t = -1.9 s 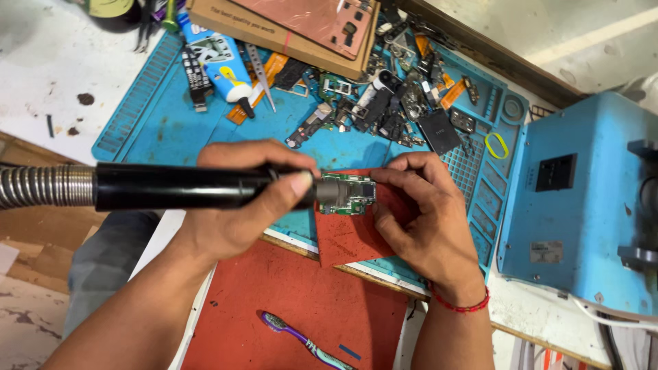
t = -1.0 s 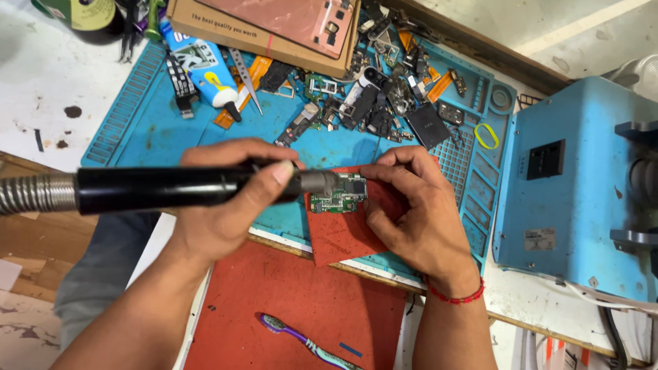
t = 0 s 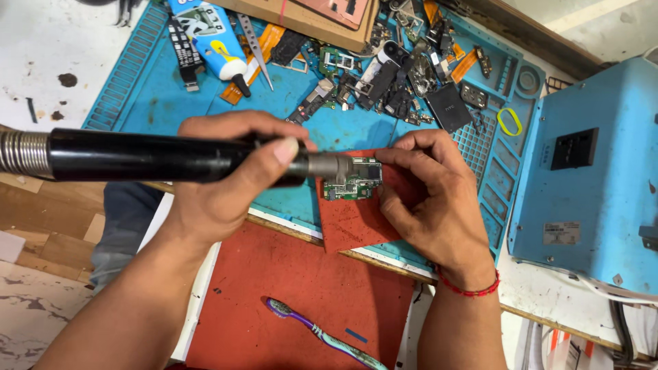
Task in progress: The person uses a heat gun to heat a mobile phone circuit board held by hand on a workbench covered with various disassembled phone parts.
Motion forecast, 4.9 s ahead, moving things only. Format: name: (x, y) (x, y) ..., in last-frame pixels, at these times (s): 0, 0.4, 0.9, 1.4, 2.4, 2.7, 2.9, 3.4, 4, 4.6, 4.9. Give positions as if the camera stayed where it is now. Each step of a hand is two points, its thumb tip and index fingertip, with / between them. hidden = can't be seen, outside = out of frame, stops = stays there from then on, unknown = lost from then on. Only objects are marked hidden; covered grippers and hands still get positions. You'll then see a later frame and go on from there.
black heat gun with metal nozzle: (173, 159) (197, 169) (192, 162) (193, 166) (204, 181) (198, 171) (196, 170) (189, 163) (204, 171) (196, 160) (208, 176)
left hand: (288, 147)/(302, 138) (309, 159)/(316, 145) (302, 140)/(309, 125) (306, 152)/(313, 139) (317, 183)/(325, 162) (308, 157)/(315, 144) (310, 162)/(317, 150) (301, 148)/(311, 134) (315, 171)/(324, 154) (304, 155)/(314, 141) (317, 183)/(323, 162)

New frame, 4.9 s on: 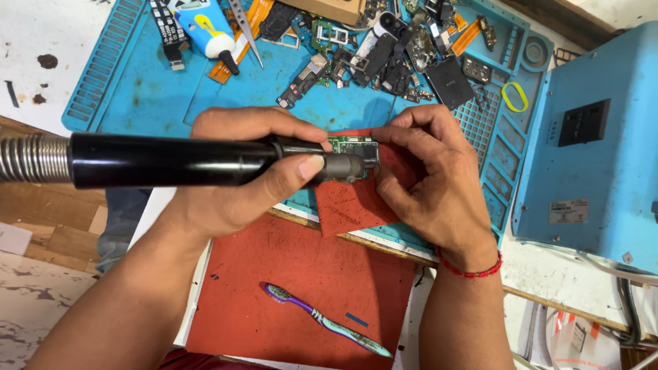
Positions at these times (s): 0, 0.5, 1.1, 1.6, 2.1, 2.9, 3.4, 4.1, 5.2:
black heat gun with metal nozzle: (197, 162) (205, 164) (187, 154) (178, 147) (192, 147) (192, 145) (195, 153) (201, 156) (192, 146)
left hand: (312, 167)/(319, 145) (316, 158)/(320, 134) (297, 133)/(307, 113) (283, 110)/(291, 96) (306, 136)/(309, 123) (303, 133)/(310, 117) (313, 152)/(318, 128) (311, 155)/(316, 128) (306, 146)/(312, 129)

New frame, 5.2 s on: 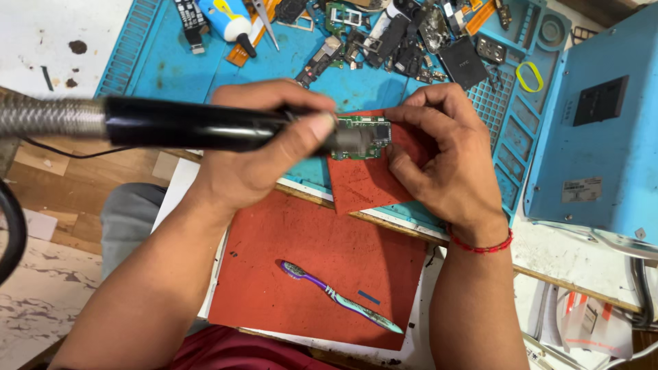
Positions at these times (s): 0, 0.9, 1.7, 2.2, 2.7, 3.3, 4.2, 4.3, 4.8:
black heat gun with metal nozzle: (216, 127) (241, 125) (257, 147) (251, 134) (226, 133) (226, 126) (226, 127) (217, 124) (216, 121)
left hand: (324, 127)/(330, 111) (323, 116)/(323, 105) (338, 136)/(328, 118) (331, 126)/(328, 109) (323, 117)/(322, 102) (318, 116)/(322, 100) (317, 114)/(324, 106) (307, 98)/(312, 83) (308, 89)/(310, 83)

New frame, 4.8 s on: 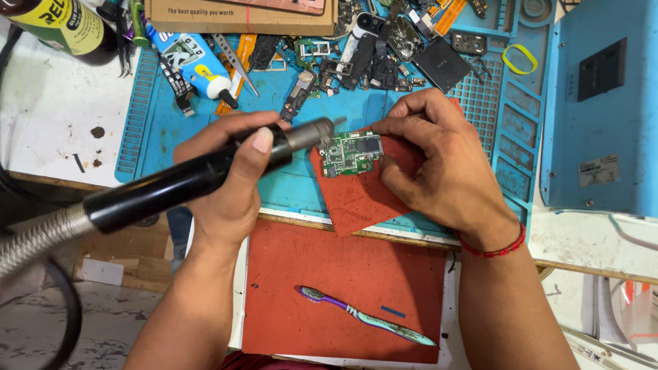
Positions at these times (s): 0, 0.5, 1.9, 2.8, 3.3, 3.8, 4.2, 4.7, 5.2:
black heat gun with metal nozzle: (190, 180) (193, 181) (201, 187) (184, 180) (180, 176) (192, 182) (199, 189) (204, 184) (193, 178)
left hand: (265, 134)/(275, 123) (275, 139)/(283, 127) (286, 165)/(299, 145) (270, 145)/(282, 133) (266, 141)/(281, 128) (273, 141)/(279, 121) (278, 161)/(291, 144) (295, 165)/(304, 147) (281, 151)/(293, 136)

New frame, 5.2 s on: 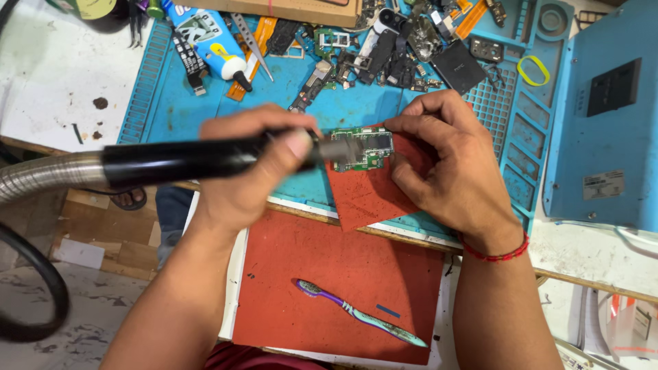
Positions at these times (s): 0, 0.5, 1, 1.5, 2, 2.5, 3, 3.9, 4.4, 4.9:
black heat gun with metal nozzle: (209, 159) (211, 159) (209, 156) (210, 158) (211, 160) (231, 151) (220, 158) (198, 163) (203, 154) (211, 159)
left hand: (301, 139)/(312, 127) (302, 141)/(312, 129) (301, 133)/(310, 117) (298, 129)/(305, 110) (289, 138)/(304, 119) (309, 135)/(323, 126) (302, 128)/(313, 117) (292, 128)/(303, 120) (291, 121)/(302, 109) (303, 137)/(311, 125)

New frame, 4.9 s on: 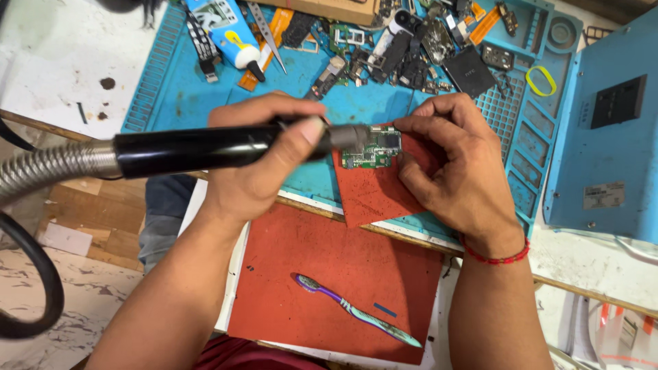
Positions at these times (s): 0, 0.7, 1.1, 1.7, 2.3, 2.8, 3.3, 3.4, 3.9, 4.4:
black heat gun with metal nozzle: (221, 147) (213, 141) (237, 162) (222, 148) (220, 155) (223, 151) (220, 151) (233, 162) (237, 162) (220, 152)
left hand: (316, 131)/(322, 120) (310, 125)/(321, 114) (336, 163)/(341, 138) (322, 133)/(325, 120) (317, 139)/(326, 120) (322, 136)/(326, 119) (322, 133)/(324, 118) (327, 147)/(329, 130) (330, 151)/(331, 129) (319, 140)/(325, 119)

